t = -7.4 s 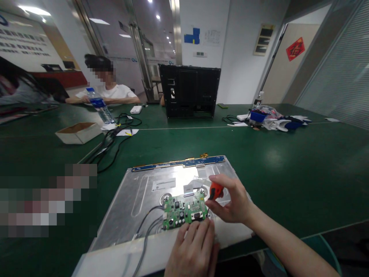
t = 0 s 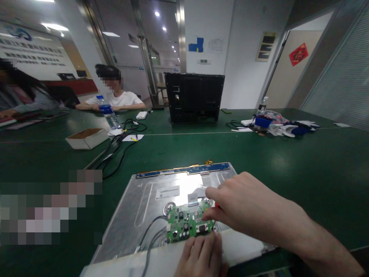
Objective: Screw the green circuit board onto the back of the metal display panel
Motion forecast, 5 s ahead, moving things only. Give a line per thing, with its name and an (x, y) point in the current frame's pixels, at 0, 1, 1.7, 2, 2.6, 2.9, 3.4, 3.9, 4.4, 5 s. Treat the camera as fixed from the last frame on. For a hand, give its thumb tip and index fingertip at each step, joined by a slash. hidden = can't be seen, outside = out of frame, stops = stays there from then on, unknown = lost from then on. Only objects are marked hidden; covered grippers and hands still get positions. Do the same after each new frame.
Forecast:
orange and black screwdriver: (217, 206) (220, 209) (221, 207) (223, 203) (223, 207) (223, 207) (222, 207) (225, 208) (224, 210) (222, 212)
right hand: (205, 214)/(217, 207) (211, 219)/(214, 206) (212, 211)/(215, 205) (211, 216)/(216, 198) (212, 219)/(218, 204) (217, 212)/(218, 206) (207, 214)/(217, 206) (212, 220)/(217, 207) (216, 225)/(219, 206) (214, 227)/(216, 208)

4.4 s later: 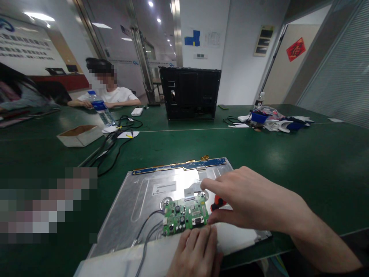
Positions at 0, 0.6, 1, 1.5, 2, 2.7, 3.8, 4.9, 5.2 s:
left hand: (215, 246)/(217, 231) (215, 246)/(217, 233) (215, 246)/(217, 234) (216, 247)/(217, 233) (214, 246)/(217, 232) (214, 245)/(216, 232) (199, 237)/(204, 234) (209, 220)/(213, 215) (207, 220)/(212, 217)
right hand: (210, 217)/(213, 199) (208, 219)/(210, 201) (216, 207)/(214, 203) (211, 204)/(211, 200) (210, 203)/(212, 200) (211, 216)/(212, 201) (216, 205)/(213, 203) (213, 206)/(209, 202) (213, 206)/(210, 199)

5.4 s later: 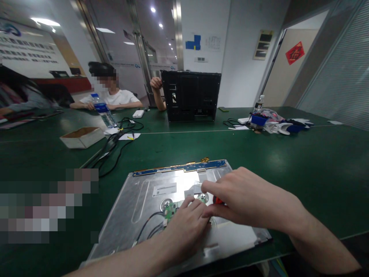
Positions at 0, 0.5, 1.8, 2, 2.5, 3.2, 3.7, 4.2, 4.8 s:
left hand: (206, 222)/(210, 222) (206, 222)/(208, 222) (203, 227)/(207, 224) stops
right hand: (209, 208)/(212, 200) (211, 209)/(210, 197) (212, 204)/(213, 199) (213, 210)/(212, 204) (216, 208)/(213, 204) (212, 210)/(211, 202) stops

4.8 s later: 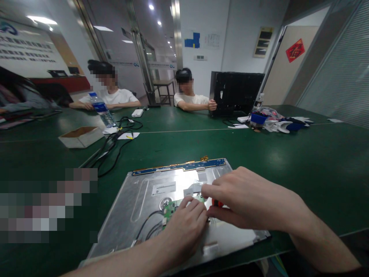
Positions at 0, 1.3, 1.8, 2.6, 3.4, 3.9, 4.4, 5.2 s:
orange and black screwdriver: (216, 203) (213, 203) (214, 199) (224, 189) (213, 188) (168, 181) stops
left hand: (202, 227)/(208, 220) (202, 223)/(209, 217) (203, 222)/(206, 221) (184, 207)/(190, 203) (165, 204)/(168, 209) stops
right hand: (212, 208)/(213, 205) (212, 209)/(212, 205) (211, 201)/(212, 199) (220, 193)/(221, 190) (211, 193)/(212, 190) (165, 183)/(162, 177) (164, 182)/(162, 176) (153, 188)/(158, 175)

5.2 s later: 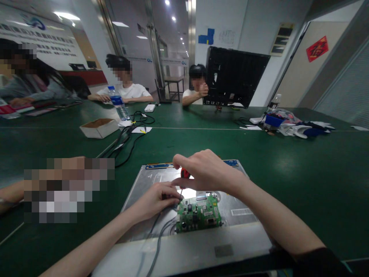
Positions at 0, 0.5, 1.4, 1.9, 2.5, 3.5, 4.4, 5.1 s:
orange and black screwdriver: (184, 177) (184, 176) (188, 171) (193, 162) (244, 182) (279, 199) (304, 190) hidden
metal display panel with green circuit board: (192, 212) (192, 212) (192, 212) (192, 212) (192, 212) (228, 206) (281, 199) (294, 195)
left hand: (179, 200)/(183, 204) (179, 200)/(184, 203) (179, 200)/(183, 203) (179, 202)/(182, 201) (150, 200)/(152, 190) (168, 213)/(174, 202) (232, 215)/(230, 193) (251, 208)/(245, 187)
right hand: (172, 184)/(176, 170) (175, 180)/(179, 174) (179, 175)/(185, 169) (183, 169)/(188, 161) (247, 187)/(238, 184) (275, 197)/(274, 202) (296, 187)/(294, 187) unknown

